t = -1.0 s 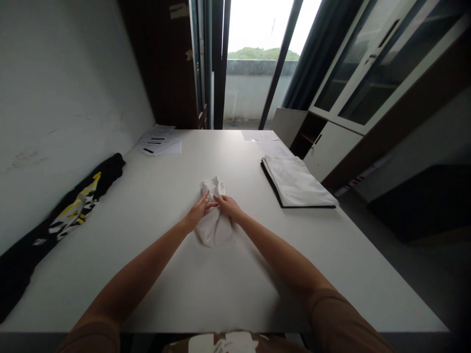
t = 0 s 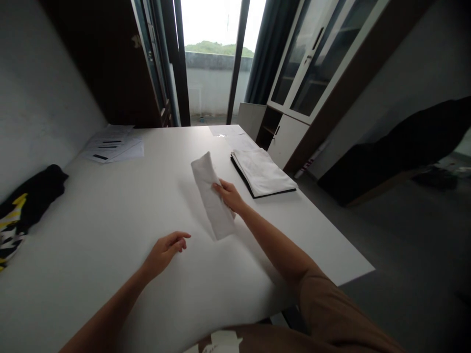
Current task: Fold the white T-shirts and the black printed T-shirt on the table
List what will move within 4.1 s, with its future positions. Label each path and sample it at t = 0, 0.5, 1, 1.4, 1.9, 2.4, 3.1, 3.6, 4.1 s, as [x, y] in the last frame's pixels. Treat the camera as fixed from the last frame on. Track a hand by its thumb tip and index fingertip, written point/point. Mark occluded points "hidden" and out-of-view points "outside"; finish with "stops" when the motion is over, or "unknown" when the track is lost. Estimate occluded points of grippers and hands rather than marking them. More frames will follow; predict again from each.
folded white T-shirt: [213, 196] [286, 156] [264, 170] stops
right hand: [214, 185]/[209, 184] [283, 151]/[282, 143] [266, 161]/[266, 160] [267, 168]/[264, 163] [261, 172]/[259, 168] [270, 171]/[276, 165] [264, 162]/[268, 159] [259, 157]/[258, 155] [260, 151]/[262, 146]

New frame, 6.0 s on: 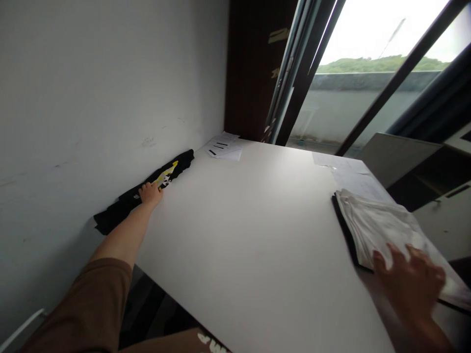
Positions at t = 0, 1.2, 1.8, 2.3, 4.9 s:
black printed T-shirt: [153, 187] [261, 259] [266, 260] [265, 253] [253, 185]
left hand: [164, 189]/[161, 184] [243, 270]/[245, 266] [229, 205]/[230, 207] unknown

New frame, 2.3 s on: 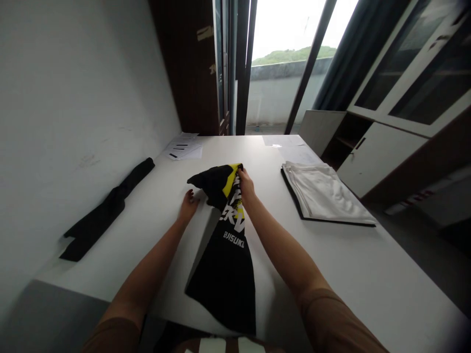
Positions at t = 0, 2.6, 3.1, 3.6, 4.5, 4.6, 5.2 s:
black printed T-shirt: [228, 235] [181, 181] [167, 210] [210, 236] [222, 238] [221, 238] [216, 236]
right hand: [239, 171]/[236, 172] [316, 139]/[322, 121] unknown

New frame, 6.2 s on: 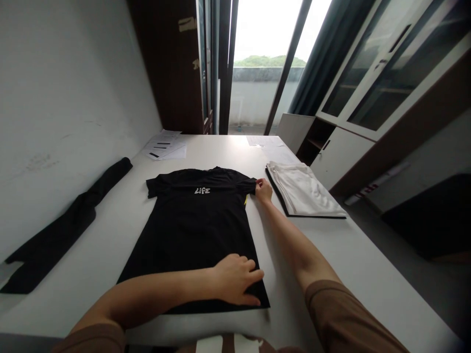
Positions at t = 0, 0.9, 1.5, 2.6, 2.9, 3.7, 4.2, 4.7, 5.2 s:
black printed T-shirt: [200, 234] [205, 243] [208, 238] [206, 238] [208, 239] [208, 236] [203, 236] stops
left hand: [260, 301]/[258, 275] [197, 188]/[199, 187] [198, 177]/[202, 175] [201, 177]/[202, 174] [210, 183]/[205, 176] [208, 176]/[203, 170] [177, 178]/[173, 173] [160, 184]/[157, 185] [152, 182]/[152, 182]
right hand: [259, 185]/[257, 183] [232, 184]/[231, 182] [218, 184]/[217, 177] [218, 180]/[222, 173] unknown

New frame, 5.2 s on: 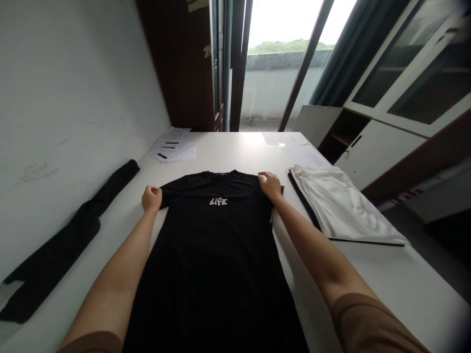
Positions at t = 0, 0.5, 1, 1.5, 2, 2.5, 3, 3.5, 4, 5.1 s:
left hand: [159, 189]/[158, 189] [216, 227]/[219, 223] outside/[304, 345] [292, 352]/[297, 349] outside outside outside outside outside outside
right hand: [260, 175]/[258, 173] [276, 194]/[274, 188] [276, 194]/[280, 188] [279, 193]/[279, 191] [274, 193]/[277, 185] [275, 196]/[279, 179] [271, 197]/[265, 193] [268, 198]/[264, 194] [270, 198]/[265, 191] [269, 192]/[268, 183]

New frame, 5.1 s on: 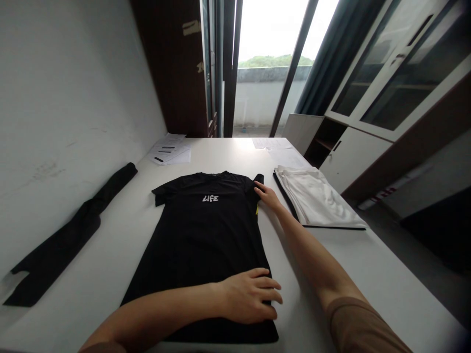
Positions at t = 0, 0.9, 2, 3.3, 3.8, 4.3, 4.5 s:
black printed T-shirt: [207, 245] [188, 244] [192, 242] [196, 239] [199, 239] [195, 236] [196, 236]
left hand: [269, 316]/[271, 315] [214, 295]/[213, 298] [211, 301]/[217, 302] [224, 299]/[235, 271] [224, 299]/[235, 271] [226, 303]/[238, 275] [229, 310]/[242, 283]
right hand: [254, 189]/[254, 182] [209, 167]/[210, 163] [207, 182]/[210, 175] [196, 191]/[197, 184] [222, 179]/[226, 171] [212, 209]/[210, 196] [217, 192]/[218, 182]

